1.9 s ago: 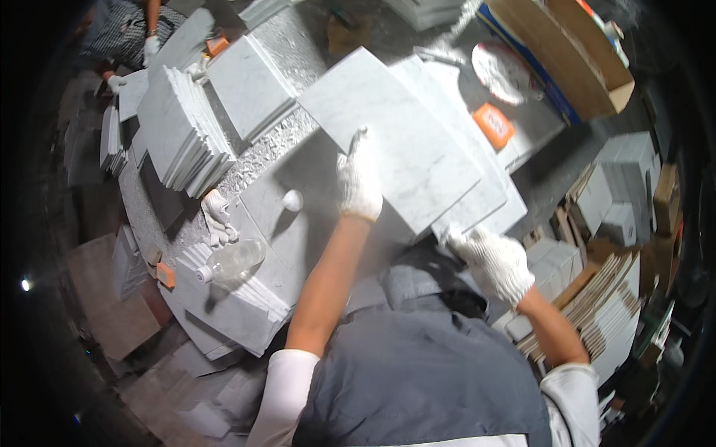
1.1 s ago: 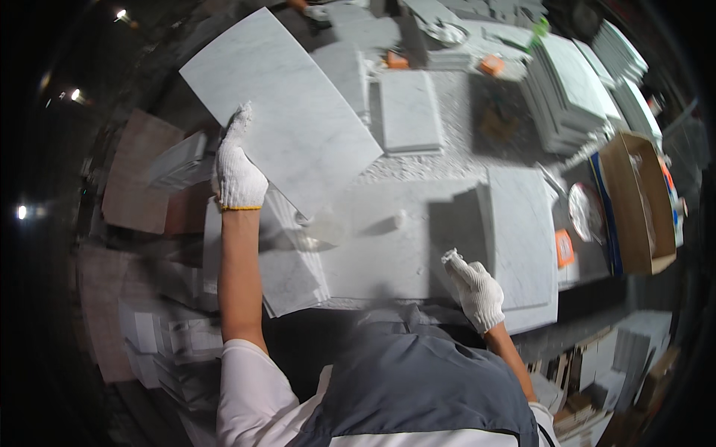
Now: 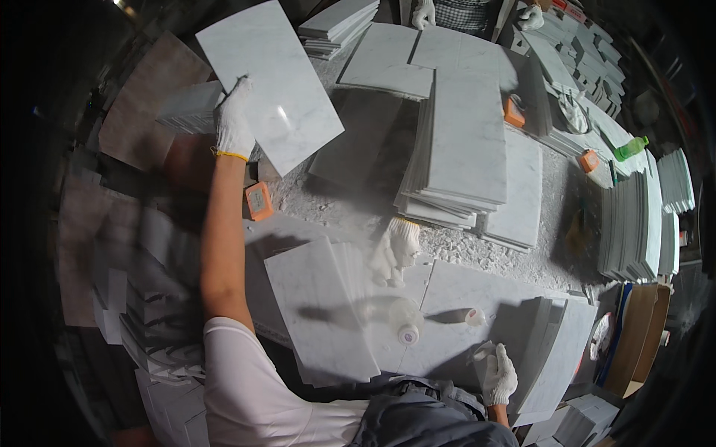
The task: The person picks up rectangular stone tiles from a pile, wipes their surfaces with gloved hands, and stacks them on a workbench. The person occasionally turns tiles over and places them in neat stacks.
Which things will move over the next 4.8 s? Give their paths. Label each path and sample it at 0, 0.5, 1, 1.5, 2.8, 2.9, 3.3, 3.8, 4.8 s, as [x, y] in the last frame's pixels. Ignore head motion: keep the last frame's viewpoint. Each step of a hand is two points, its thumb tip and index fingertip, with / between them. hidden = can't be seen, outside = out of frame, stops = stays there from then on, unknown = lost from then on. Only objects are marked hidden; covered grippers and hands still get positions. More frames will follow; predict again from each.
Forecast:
white marble tile: [272, 87] [279, 92] [314, 117] [359, 130] [370, 170] stops
left hand: [245, 79]/[251, 75] [253, 78]/[259, 73] [291, 94]/[296, 95] [350, 104]/[348, 107] [377, 420]/[383, 399] outside/[443, 433] [533, 398]/[551, 378] [510, 436]/[527, 420] [490, 371]/[487, 366]
right hand: [495, 358]/[498, 346] [497, 360]/[502, 345] [497, 360]/[506, 349] [491, 368]/[498, 358] [477, 378]/[488, 364] [485, 387]/[497, 374] [550, 415]/[561, 409] [552, 421]/[563, 414] [524, 386]/[542, 369]

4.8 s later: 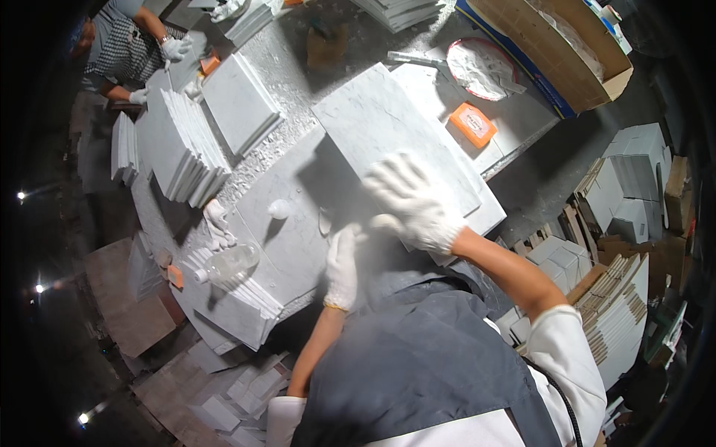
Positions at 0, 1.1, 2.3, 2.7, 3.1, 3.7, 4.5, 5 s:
white marble tile: [392, 145] [395, 153] outside outside outside hidden hidden hidden
left hand: [346, 233]/[356, 227] [386, 200]/[388, 205] outside outside outside [476, 252]/[489, 210] [405, 167]/[395, 125] [474, 261]/[488, 222]
right hand: [381, 219]/[373, 186] [466, 219]/[469, 197] [438, 199]/[442, 180] [440, 197]/[441, 177] [442, 198]/[444, 180] [542, 215]/[546, 204] [540, 239]/[543, 227] [543, 225]/[546, 213]

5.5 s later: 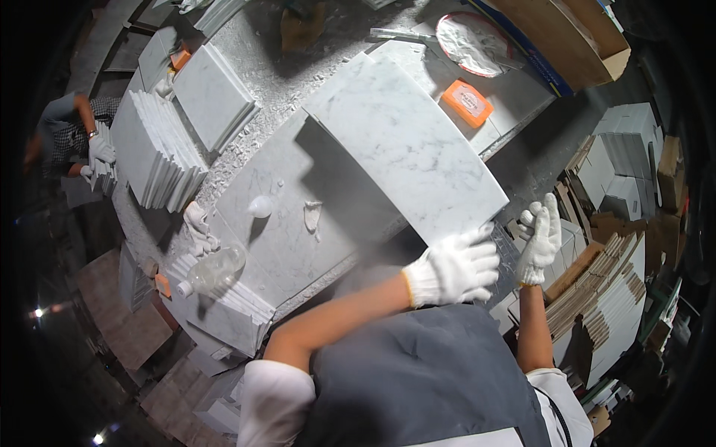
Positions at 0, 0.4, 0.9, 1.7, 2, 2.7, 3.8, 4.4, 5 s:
small translucent plastic scraper: [313, 215] hidden hidden [328, 205] [333, 187] [347, 142] [359, 141] [349, 116] [309, 181]
left hand: [480, 282]/[482, 262] [392, 216]/[376, 186] [341, 182]/[329, 165] [315, 233]/[314, 218] [364, 256]/[380, 236] [405, 263]/[397, 236] [385, 270]/[377, 238] [393, 265]/[385, 236] [344, 247]/[334, 240]
right hand: [541, 210]/[546, 196] [458, 223]/[463, 194] [445, 213]/[445, 191] [401, 281]/[391, 262] [409, 261]/[389, 239] [370, 149]/[365, 134] [379, 149]/[371, 141] [362, 140]/[352, 131] [336, 198]/[310, 183]

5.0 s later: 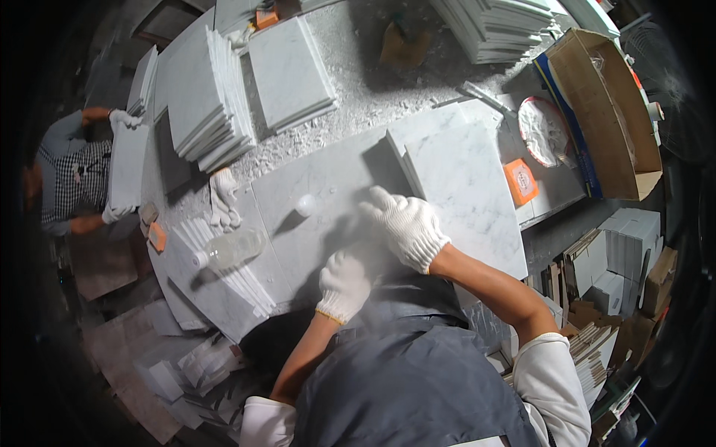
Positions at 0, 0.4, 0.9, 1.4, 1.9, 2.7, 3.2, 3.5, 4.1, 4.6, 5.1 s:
sandpaper sheet, tan and black: [404, 47] [404, 47] [400, 50] [439, 127] [430, 122] [426, 115] [432, 99] [493, 154] [457, 80] [400, 70] [397, 71]
left hand: [368, 269]/[360, 259] [381, 245]/[376, 228] [382, 244]/[379, 226] [437, 256]/[440, 226] [445, 251]/[449, 218] [446, 249]/[449, 219] [435, 252]/[444, 222] [426, 272]/[436, 238] [424, 172]/[411, 146] [412, 123]/[403, 98] [419, 114]/[407, 97]
right hand: [385, 224]/[366, 202] [387, 170]/[377, 144] [422, 61]/[418, 48] [435, 185]/[434, 174] [424, 172]/[429, 162] [421, 161]/[425, 155] [474, 119]/[460, 101] [538, 179]/[541, 160] [512, 106]/[514, 90] [437, 56]/[456, 42] [414, 41]/[424, 35]

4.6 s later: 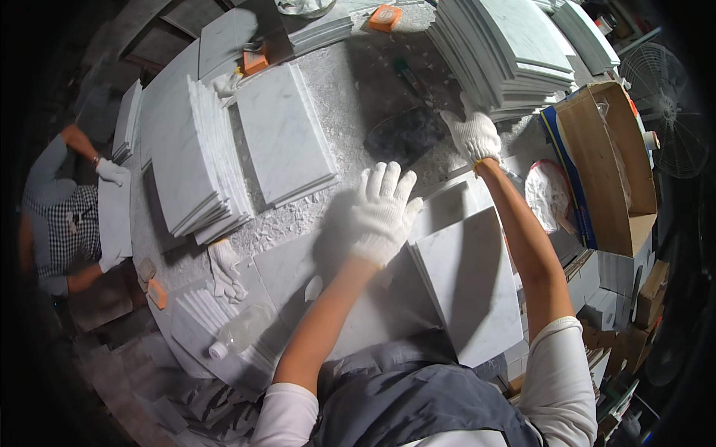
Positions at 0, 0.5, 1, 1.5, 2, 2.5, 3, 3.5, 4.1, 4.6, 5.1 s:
white marble tile with dark veins: [470, 285] [470, 285] [470, 285] [461, 276] [444, 290] [391, 151] [355, 105] [359, 104] [356, 108] [348, 108] [349, 98]
green utility knife: [411, 79] [410, 76] [398, 126] stops
left hand: [420, 203]/[411, 174] [424, 184]/[411, 162] [467, 285]/[473, 255] [448, 331]/[434, 327] [441, 323]/[435, 325] [366, 292]/[365, 269] [397, 318]/[392, 299] [390, 316]/[390, 300] [398, 314]/[399, 303] [411, 315]/[409, 306] [419, 317]/[417, 307]
right hand: [444, 115]/[463, 96] [419, 95]/[428, 85] [508, 197]/[515, 173] [502, 311]/[515, 294] [488, 315]/[494, 293] [436, 154]/[427, 168] [378, 91]/[383, 106] [381, 88]/[389, 102] [379, 89]/[387, 104] [374, 92]/[382, 103] [374, 79]/[377, 99]

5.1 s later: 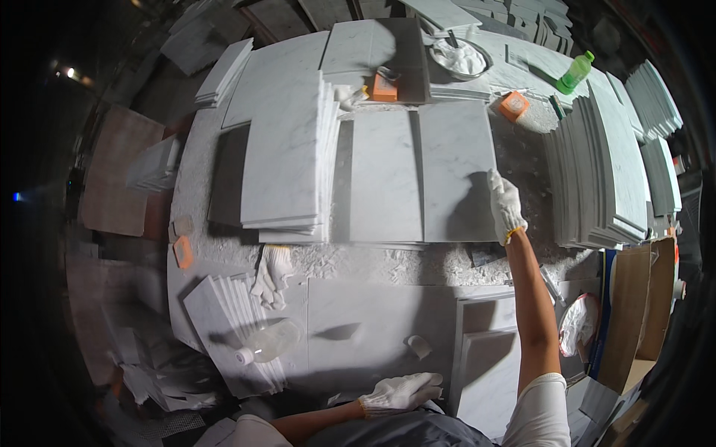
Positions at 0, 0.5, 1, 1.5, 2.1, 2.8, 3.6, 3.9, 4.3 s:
white marble tile with dark veins: [459, 171] [356, 141] [188, 210] [218, 188] [236, 185] [236, 185] hidden hidden hidden
white marble tile: [489, 382] [489, 382] [489, 382] [489, 382] [489, 382] [489, 382] [489, 382] [485, 382] [472, 378]
left hand: [438, 391]/[436, 380] [414, 412]/[419, 394] [175, 246]/[187, 232] [205, 200]/[211, 197] [202, 171]/[199, 167] [390, 443]/[400, 428] outside/[488, 441] [439, 415]/[440, 401] [446, 401]/[434, 396]
right hand: [491, 168]/[483, 186] [395, 126]/[392, 141] [221, 188]/[241, 189] [453, 250]/[454, 232] [534, 387]/[551, 373] [468, 359]/[482, 338] [514, 433]/[520, 423] [498, 429]/[515, 417] [472, 436]/[486, 428]

